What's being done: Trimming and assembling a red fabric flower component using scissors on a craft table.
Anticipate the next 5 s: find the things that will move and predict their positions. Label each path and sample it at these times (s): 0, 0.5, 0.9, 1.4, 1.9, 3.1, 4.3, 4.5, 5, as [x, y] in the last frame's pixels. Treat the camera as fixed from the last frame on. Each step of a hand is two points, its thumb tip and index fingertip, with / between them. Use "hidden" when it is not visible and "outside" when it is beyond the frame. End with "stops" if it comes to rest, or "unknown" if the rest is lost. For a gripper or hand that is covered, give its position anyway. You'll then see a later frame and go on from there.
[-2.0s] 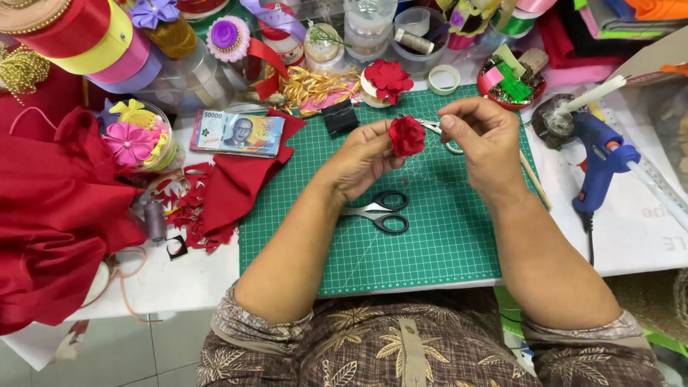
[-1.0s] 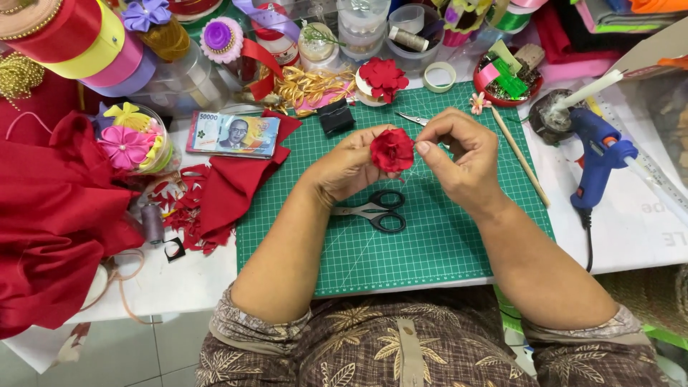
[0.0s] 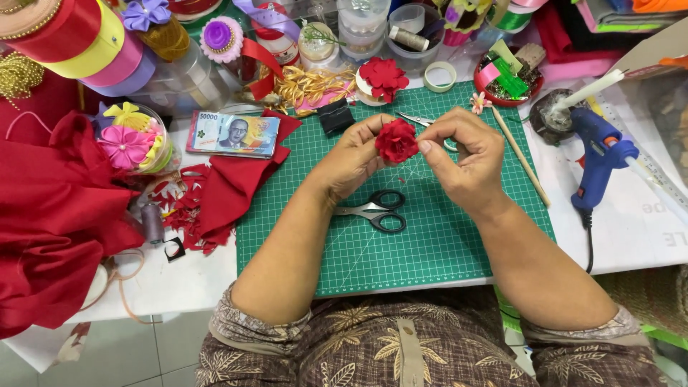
red fabric rose: [397, 142] [396, 134] [393, 133] [390, 128] [401, 142] [388, 123] [386, 118] [386, 116] [397, 118]
left hand: [398, 131]/[405, 130] [395, 124]/[404, 124] [393, 122]/[401, 120] [387, 116]/[395, 118] [401, 130]/[407, 135] [388, 120]/[395, 114] [381, 116]/[384, 120] [380, 116]/[382, 119] [397, 118]/[393, 119]
right hand: [420, 139]/[417, 142] [428, 128]/[425, 137] [412, 133]/[410, 135] [442, 125]/[431, 147] [410, 136]/[408, 138] [398, 139]/[399, 136] [465, 102]/[464, 107] [436, 118]/[436, 122] [404, 128]/[405, 132]

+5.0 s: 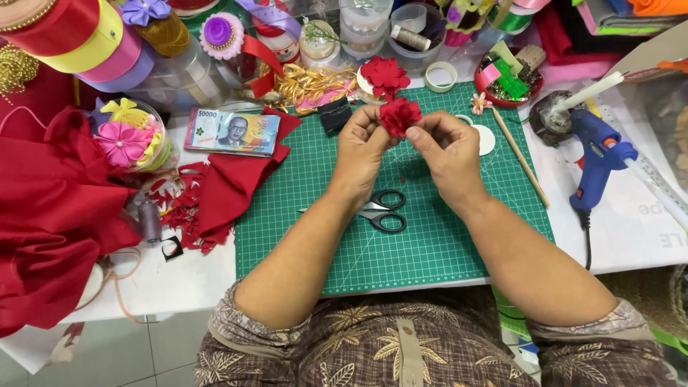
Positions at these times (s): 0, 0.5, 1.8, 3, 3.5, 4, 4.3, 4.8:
red fabric rose: [400, 117] [396, 115] [405, 120] [406, 124] [407, 125] [410, 127] [410, 127] [398, 117]
right hand: [407, 127]/[407, 132] [431, 119]/[425, 132] [503, 85]/[490, 106] [484, 96]/[468, 113] [424, 124]/[425, 116] [427, 122]/[426, 124] [439, 116]/[438, 119] [452, 105]/[444, 121]

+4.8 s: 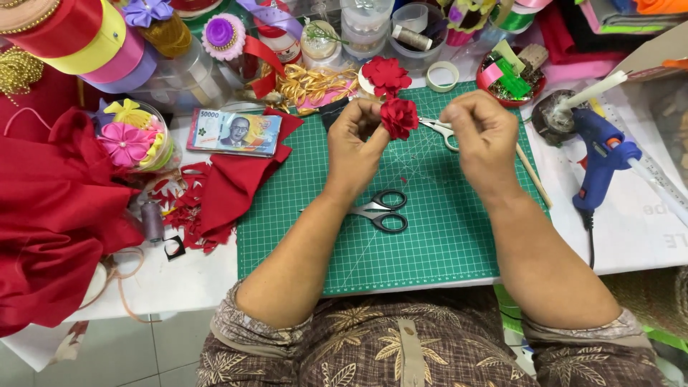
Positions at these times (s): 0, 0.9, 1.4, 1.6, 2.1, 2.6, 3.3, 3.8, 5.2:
red fabric rose: [399, 117] [403, 121] [387, 110] [382, 107] [375, 103] [396, 114] [406, 121] [414, 130] [420, 137]
left hand: [394, 118]/[388, 116] [400, 123]/[393, 121] [383, 117]/[377, 114] [379, 115]/[371, 114] [369, 114]/[364, 107] [393, 118]/[384, 116] [402, 119]/[394, 121] [405, 129]/[404, 122] [409, 138]/[415, 132]
right hand: [453, 105]/[444, 121] [405, 134]/[411, 132] [463, 100]/[464, 104] [523, 79]/[527, 82] [594, 66]/[562, 86] [419, 124]/[413, 123] [458, 107]/[446, 118] [434, 117]/[425, 115] [447, 115]/[430, 140]

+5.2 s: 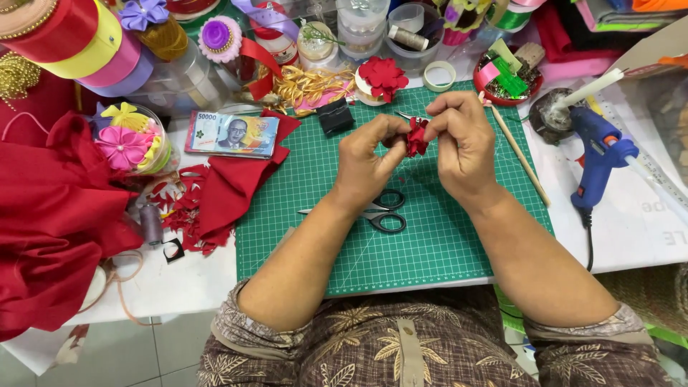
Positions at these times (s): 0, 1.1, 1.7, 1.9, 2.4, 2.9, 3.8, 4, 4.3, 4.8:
left hand: [405, 138]/[411, 132] [413, 140]/[419, 137] stops
right hand: [443, 115]/[426, 139] [455, 111]/[438, 139] [452, 106]/[433, 131] [464, 106]/[448, 137] [443, 120]/[432, 128] [432, 128]/[432, 126] [432, 133]/[428, 130] [430, 135]/[427, 132] [428, 135]/[427, 134] [432, 132]/[432, 132]

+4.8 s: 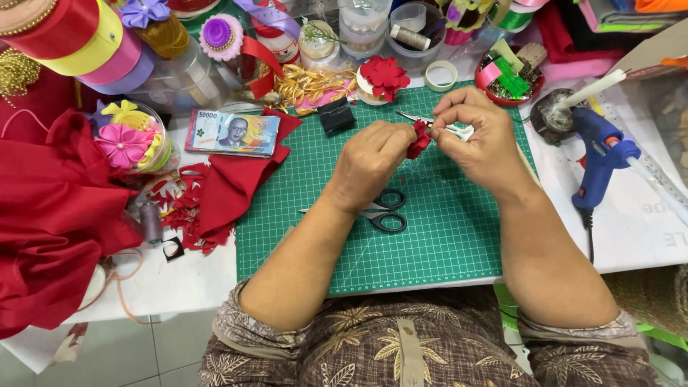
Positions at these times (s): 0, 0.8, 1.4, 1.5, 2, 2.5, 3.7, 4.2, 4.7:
red fabric rose: [418, 139] [419, 140] [420, 142] [421, 142] [419, 145] [417, 147] [387, 110] [403, 124] [399, 121]
left hand: [416, 135]/[418, 137] [419, 136]/[422, 138] [420, 137]/[420, 141] [420, 138]/[421, 140] [419, 141]/[420, 144] [411, 142]/[412, 144] [386, 114]/[377, 113] [398, 132]/[394, 121] [390, 132]/[390, 119]
right hand: [433, 132]/[433, 132] [431, 135]/[430, 136] [430, 134]/[428, 134] [429, 133]/[427, 134] [426, 140]/[426, 141] [428, 137]/[434, 140] [427, 116]/[425, 117] [414, 131]/[414, 122] [407, 139]/[419, 129]

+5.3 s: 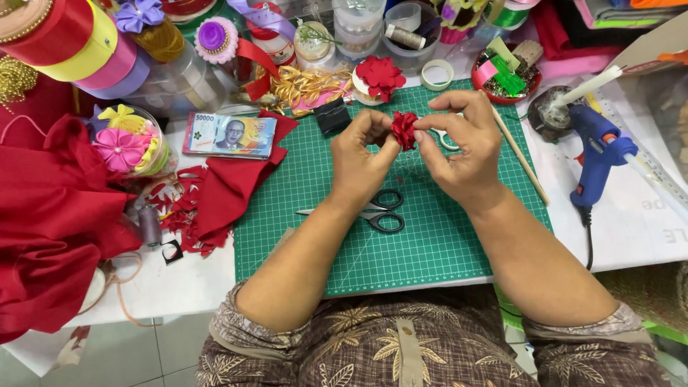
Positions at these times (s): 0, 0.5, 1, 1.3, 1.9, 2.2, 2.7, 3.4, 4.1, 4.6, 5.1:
red fabric rose: [404, 130] [405, 131] [405, 127] [403, 127] [402, 128] [404, 127] [401, 126] [403, 130] [351, 96] [357, 166] [373, 171]
left hand: [396, 132]/[395, 126] [401, 138]/[399, 133] [401, 132]/[399, 133] [397, 132]/[396, 131] [391, 134]/[392, 132] [396, 126]/[393, 124] [397, 127]/[393, 123] [405, 129]/[404, 120] [349, 94]/[348, 89] [357, 165]/[355, 153] [361, 165]/[367, 162]
right hand: [419, 125]/[417, 126] [400, 139]/[411, 137] [406, 134]/[413, 140] [404, 135]/[414, 141] [584, 56]/[580, 65] [437, 102]/[447, 104] [410, 131]/[412, 135] [422, 126]/[419, 119] [422, 119]/[419, 111] [388, 155]/[380, 125] [380, 169]/[375, 153]

